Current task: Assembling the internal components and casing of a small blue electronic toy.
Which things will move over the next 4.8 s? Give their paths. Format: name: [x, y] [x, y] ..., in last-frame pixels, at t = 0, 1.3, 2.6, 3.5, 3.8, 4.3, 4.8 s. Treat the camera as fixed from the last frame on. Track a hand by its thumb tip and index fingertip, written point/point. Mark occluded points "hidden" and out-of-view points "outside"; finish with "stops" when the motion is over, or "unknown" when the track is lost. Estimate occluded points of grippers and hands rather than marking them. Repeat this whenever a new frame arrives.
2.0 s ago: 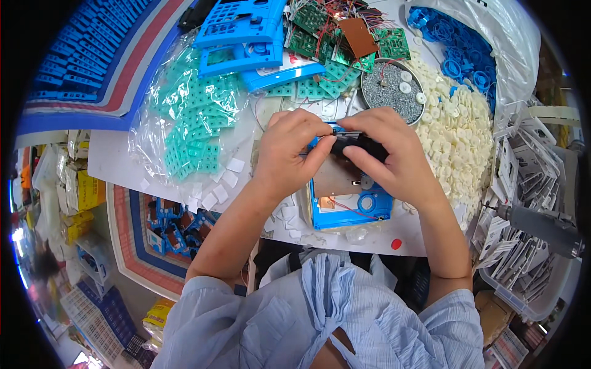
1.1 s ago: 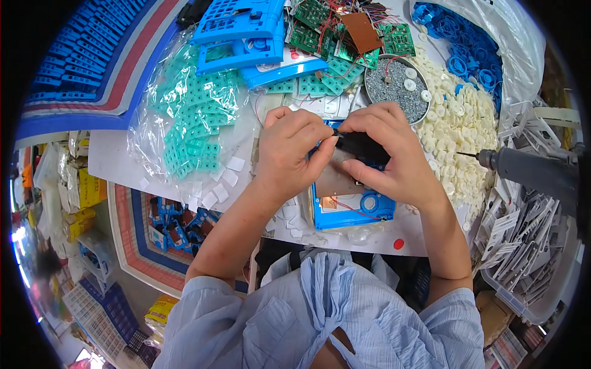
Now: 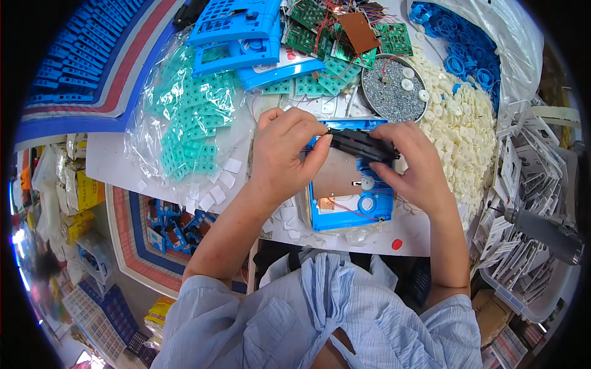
black plastic module: [362, 146] [351, 174] [363, 168] [365, 166] [348, 163] [347, 163] [349, 159]
left hand: [323, 139]/[321, 135] [319, 158]/[324, 152] [325, 147]/[323, 143] [316, 163]/[316, 155] [314, 161]/[323, 147] [331, 130]/[321, 129] [337, 108]/[325, 107]
right hand: [378, 169]/[377, 133] [360, 184]/[362, 139] [359, 169]/[356, 136] [358, 166]/[349, 137] [359, 167]/[344, 138] [360, 166]/[344, 137] [363, 167]/[352, 126]

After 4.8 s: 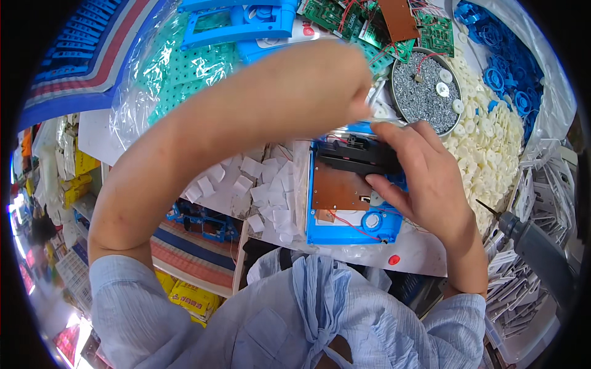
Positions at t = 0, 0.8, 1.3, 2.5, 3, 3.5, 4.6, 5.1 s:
black plastic module: [360, 158] [356, 148] hidden [367, 163] [372, 164] [377, 164] [376, 162] [370, 164]
gray electric screwdriver: [540, 252] [538, 210] [539, 228] [493, 212] [464, 224] [433, 246] [474, 188] [551, 213]
left hand: [357, 105]/[342, 100] [431, 87]/[428, 87] [390, 163]/[389, 157] [334, 176]/[340, 148] [338, 179]/[345, 148] [341, 179]/[346, 147] [342, 177]/[342, 150] [338, 182]/[342, 158]
right hand: [377, 179]/[372, 131] [561, 232]/[567, 183] [548, 276]/[562, 213] [450, 263]/[470, 170] [407, 277]/[438, 185] [374, 293]/[417, 210] [385, 218]/[390, 138] unknown

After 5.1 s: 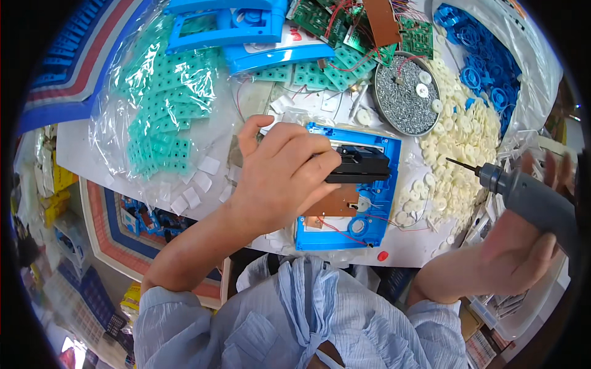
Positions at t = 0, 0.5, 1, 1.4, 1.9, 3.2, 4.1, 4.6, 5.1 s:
black plastic module: [353, 165] [349, 146] [362, 151] [357, 148] [356, 149] hidden [373, 151] [376, 156] [117, 232]
blue casing with brown circuit board: [346, 191] [346, 191] [346, 191] [346, 191] [346, 191] [346, 191] [348, 199] [348, 199] [135, 249]
gray electric screwdriver: [534, 201] [542, 258] [542, 258] [542, 258] [542, 258] [522, 218] [507, 172] [537, 160] [562, 228]
left hand: [326, 185]/[331, 162] [343, 170]/[331, 125] [308, 183]/[325, 151] [310, 181]/[330, 153] [320, 181]/[336, 157] [385, 170]/[388, 160] [358, 172]/[360, 151] [355, 178]/[361, 154] [120, 248]/[110, 236]
right hand: [563, 251]/[575, 209] [381, 155]/[378, 128] [378, 176]/[371, 133] [380, 171]/[373, 133] [378, 175]/[375, 135] [529, 244]/[568, 163] [464, 147]/[473, 124] [517, 151]/[524, 95] [480, 94]/[481, 82]

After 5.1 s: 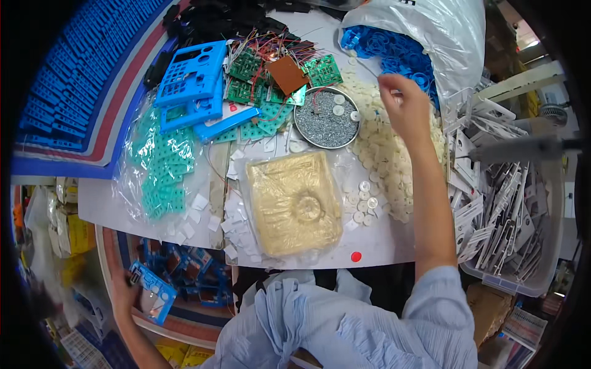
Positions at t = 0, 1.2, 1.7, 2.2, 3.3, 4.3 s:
blue casing with keypad holes: [192, 74] [192, 74] [192, 74] [192, 74] [192, 74] [209, 69]
left hand: [140, 288]/[130, 278] [299, 230]/[306, 203] [307, 232]/[305, 210] [301, 226]/[304, 208] [301, 232]/[311, 219] [197, 61]/[177, 69]
right hand: [386, 90]/[384, 80] [323, 217]/[318, 208] [320, 211]/[316, 203] [321, 211]/[319, 203] [465, 157]/[482, 150] [481, 234]/[496, 209]

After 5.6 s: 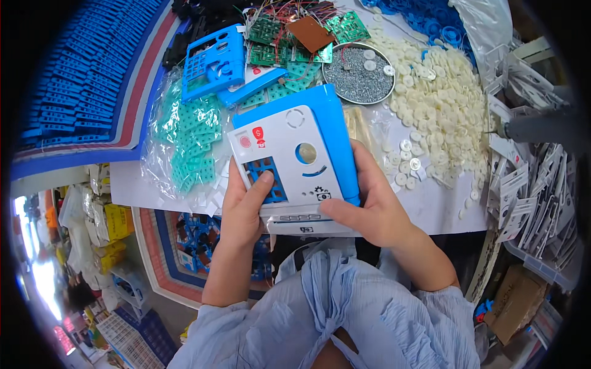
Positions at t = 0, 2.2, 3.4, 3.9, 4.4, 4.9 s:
blue casing with keypad holes: [300, 148] [330, 160] stops
white printed faceplate: [286, 164] [326, 151] stops
left hand: [269, 174]/[256, 141] [299, 170]/[291, 136] [327, 208]/[333, 188] stops
right hand: [321, 205]/[324, 140] [363, 176]/[356, 139] [399, 145]/[388, 136] [356, 169]/[353, 163] [355, 164]/[352, 157] [360, 197]/[354, 174]

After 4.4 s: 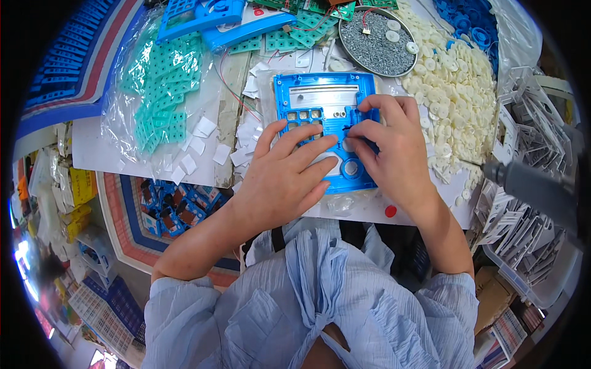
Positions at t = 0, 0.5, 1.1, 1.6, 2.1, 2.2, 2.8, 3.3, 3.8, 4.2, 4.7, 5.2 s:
gray electric screwdriver: [540, 191] [540, 191] [540, 191] [540, 191] [540, 191] [517, 79] [518, 105] [520, 137] [497, 230] [504, 214] [500, 206] [491, 179]
right hand: [358, 140]/[357, 132] [357, 178]/[356, 151] [369, 156]/[367, 146] [367, 157]/[362, 143] unknown

